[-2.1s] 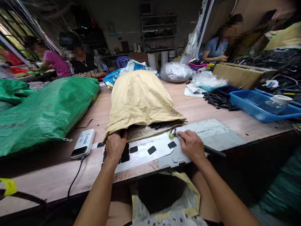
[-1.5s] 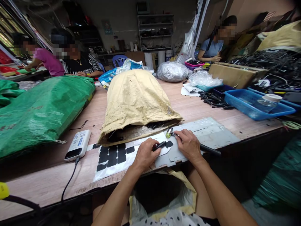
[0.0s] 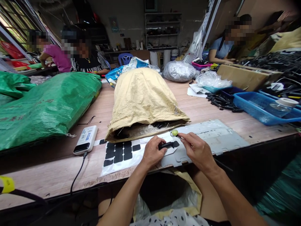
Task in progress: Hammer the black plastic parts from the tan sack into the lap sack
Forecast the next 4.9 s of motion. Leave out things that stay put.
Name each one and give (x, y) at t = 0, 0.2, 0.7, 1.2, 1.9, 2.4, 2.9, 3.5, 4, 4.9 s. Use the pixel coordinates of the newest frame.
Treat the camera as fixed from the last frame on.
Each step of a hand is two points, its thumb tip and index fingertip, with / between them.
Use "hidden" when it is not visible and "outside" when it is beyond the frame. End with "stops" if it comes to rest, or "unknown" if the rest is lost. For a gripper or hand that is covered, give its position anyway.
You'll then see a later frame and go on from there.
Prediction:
small hammer with yellow-green head: (198, 148) (199, 144) (198, 144) (198, 143) (198, 143) (199, 144) (198, 143) (198, 143) (200, 146) (191, 157)
left hand: (165, 149)/(167, 144) (165, 148)/(166, 144) (165, 146)/(166, 144) (165, 145)/(167, 144) (161, 196)/(163, 187) (145, 154)/(147, 154) (120, 138)/(122, 134) (164, 147)/(166, 144) stops
right hand: (184, 139)/(178, 134) (185, 137)/(181, 133) (185, 137)/(181, 133) (185, 137)/(181, 133) (185, 137)/(182, 133) (185, 137)/(182, 133) (185, 137)/(182, 133) (185, 137)/(182, 133) (188, 137)/(183, 131) (178, 149)/(169, 142)

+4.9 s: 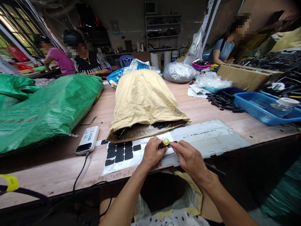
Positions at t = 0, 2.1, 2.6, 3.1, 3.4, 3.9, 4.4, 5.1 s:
small hammer with yellow-green head: (190, 157) (198, 143) stops
left hand: (166, 147)/(167, 146) (164, 193)/(170, 185) (178, 140)/(179, 140) (177, 121)/(176, 116) (173, 123)/(174, 118) (160, 130)/(162, 125) (170, 129)/(169, 125) (166, 149)/(166, 145)
right hand: (178, 148)/(169, 142) (185, 137)/(182, 133) stops

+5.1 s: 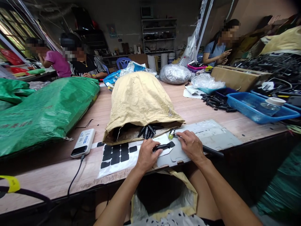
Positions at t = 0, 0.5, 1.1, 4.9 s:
small hammer with yellow-green head: (192, 143) (192, 155) (186, 160) (193, 141)
open woven sack with white lining: (164, 196) (164, 196) (164, 196) (163, 202)
left hand: (161, 150)/(161, 146) (162, 150)/(162, 146) (161, 151)/(161, 147) (152, 212)/(154, 200)
right hand: (181, 137)/(177, 134) (179, 147)/(173, 140) (172, 150)/(165, 144) (188, 202)/(190, 200)

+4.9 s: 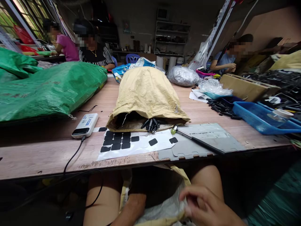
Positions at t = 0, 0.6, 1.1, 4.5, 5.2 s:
open woven sack with white lining: (158, 196) (159, 194) (160, 190) (155, 188) (152, 190)
left hand: (144, 205)/(148, 195) (146, 209)/(147, 206) (149, 214)/(148, 209) (116, 182)/(116, 188) (111, 185)/(115, 184)
right hand: (186, 197)/(187, 196) (184, 176)/(189, 181) (194, 172)/(195, 179) unknown

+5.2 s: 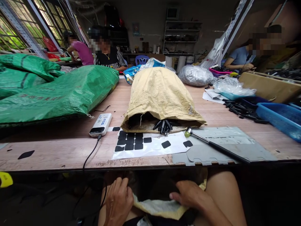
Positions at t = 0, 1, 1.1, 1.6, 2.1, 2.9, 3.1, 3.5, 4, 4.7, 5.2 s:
small hammer with yellow-green head: (214, 145) (214, 145) (214, 145) (214, 143) (220, 148) (204, 164) (204, 165) (216, 154) (213, 146) stops
open woven sack with white lining: (166, 195) (173, 201) (174, 192) stops
black plastic part: hidden hidden hidden (158, 122) (174, 144) (174, 145) (173, 145) (174, 145) (174, 145) hidden hidden
left hand: (124, 184)/(128, 183) (139, 191)/(141, 177) (150, 174)/(152, 162) (157, 125)/(157, 123) (175, 147)/(176, 145) (176, 147)/(178, 143) (175, 148)/(177, 144) (174, 148)/(176, 144) (175, 149)/(177, 145) (164, 197)/(166, 190) (168, 127)/(167, 127)

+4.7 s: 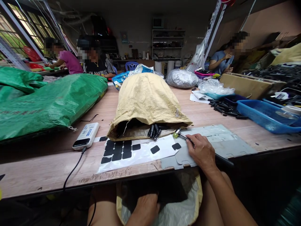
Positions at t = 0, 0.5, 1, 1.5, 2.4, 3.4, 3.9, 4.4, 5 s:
small hammer with yellow-green head: (201, 147) (201, 147) (200, 147) (202, 148) (195, 169) (200, 145) stops
black plastic part: hidden (153, 130) (163, 144) (166, 149) (164, 148) (165, 149) (171, 155) hidden hidden
left hand: (158, 207)/(160, 199) (156, 132)/(155, 132) (162, 145)/(162, 142) (166, 152)/(167, 149) (166, 152)/(167, 149) (165, 153)/(165, 149) (171, 162)/(172, 158) (164, 199)/(166, 190) (165, 133)/(161, 138)
right hand: (189, 140)/(187, 136) (189, 140)/(187, 136) (189, 140)/(187, 137) (191, 138)/(189, 136) (185, 159)/(174, 146) (188, 139)/(186, 135) stops

